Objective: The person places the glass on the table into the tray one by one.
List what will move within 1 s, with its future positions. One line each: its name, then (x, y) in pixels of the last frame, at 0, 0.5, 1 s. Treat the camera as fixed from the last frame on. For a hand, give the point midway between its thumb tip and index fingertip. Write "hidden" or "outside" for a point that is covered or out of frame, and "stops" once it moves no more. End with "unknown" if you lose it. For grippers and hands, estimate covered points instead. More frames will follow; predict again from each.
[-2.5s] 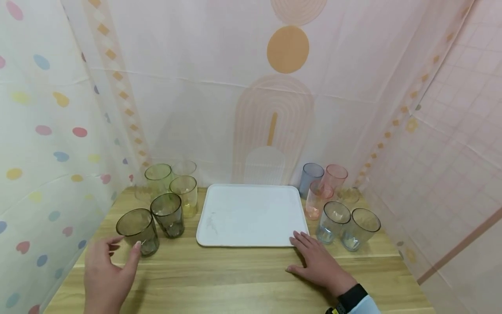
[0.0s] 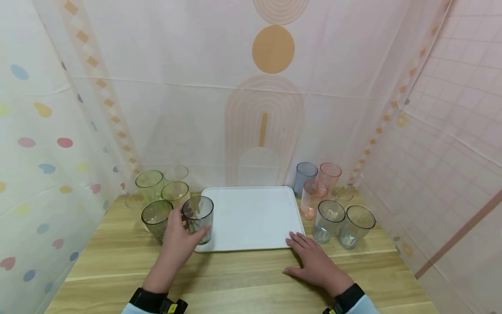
dark gray glass: (198, 219) (212, 197) (212, 182)
left hand: (188, 212) (200, 192) (200, 178)

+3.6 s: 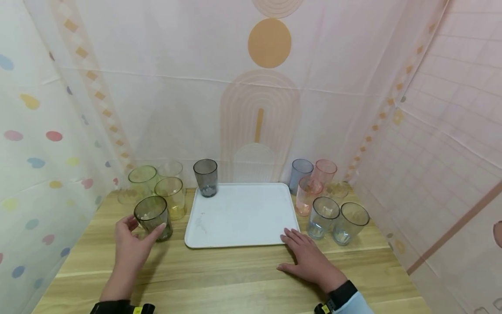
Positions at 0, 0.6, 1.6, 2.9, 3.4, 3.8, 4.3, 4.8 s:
dark gray glass: (154, 218) (154, 218) (175, 217) (203, 193) stops
left hand: (138, 217) (146, 214) (166, 214) (192, 189) (191, 190) (191, 190) (187, 198) (140, 211)

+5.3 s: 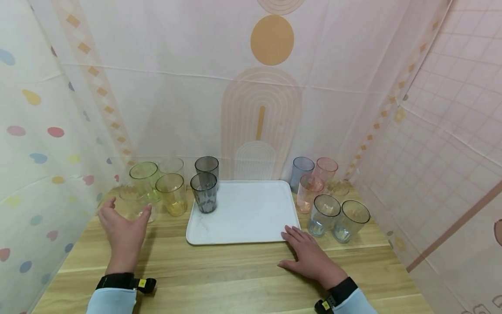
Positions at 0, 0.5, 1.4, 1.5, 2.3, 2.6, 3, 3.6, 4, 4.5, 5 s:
clear glass: (137, 204) (137, 203) (138, 205) (137, 207) (160, 218) (178, 214) (194, 214) (199, 213) stops
left hand: (123, 200) (127, 199) (129, 201) (129, 202) (154, 215) (171, 213) (185, 211) (189, 212) (189, 212) (189, 212) (187, 225)

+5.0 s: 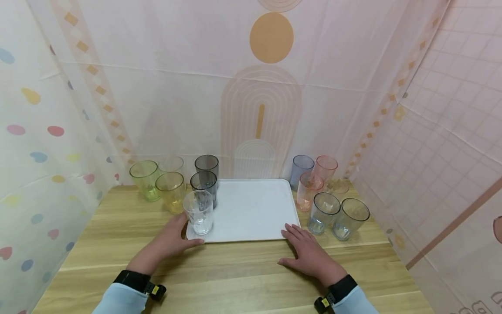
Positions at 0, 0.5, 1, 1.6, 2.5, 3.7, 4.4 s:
light blue glass: (351, 219) (351, 219) (351, 219) (351, 219) (354, 222) (278, 213) (245, 183)
right hand: (268, 244) (268, 244) (294, 242) (342, 220) (342, 213) (266, 206) (233, 176)

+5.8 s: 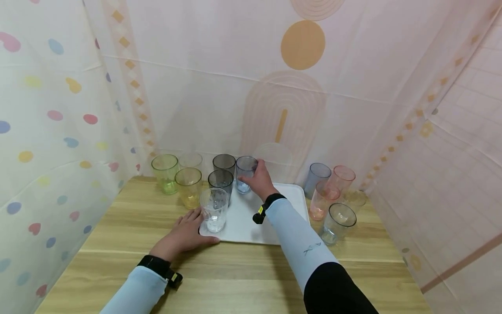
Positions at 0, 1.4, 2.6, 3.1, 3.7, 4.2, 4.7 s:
light blue glass: (337, 224) (337, 224) (338, 224) (336, 225) (315, 214) (281, 205) (256, 192)
right hand: (236, 168) (287, 216) (325, 218) (324, 218) (304, 208) (269, 199) (245, 186)

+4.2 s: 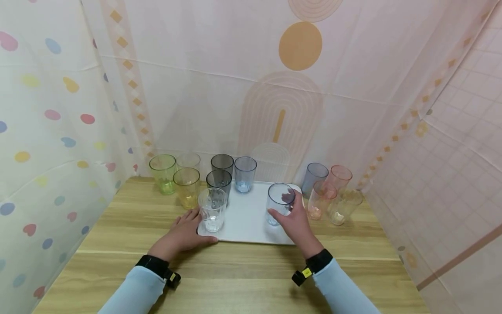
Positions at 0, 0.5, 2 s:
light blue glass: (279, 204) (255, 192) (244, 192)
right hand: (267, 198) (243, 186) (233, 186)

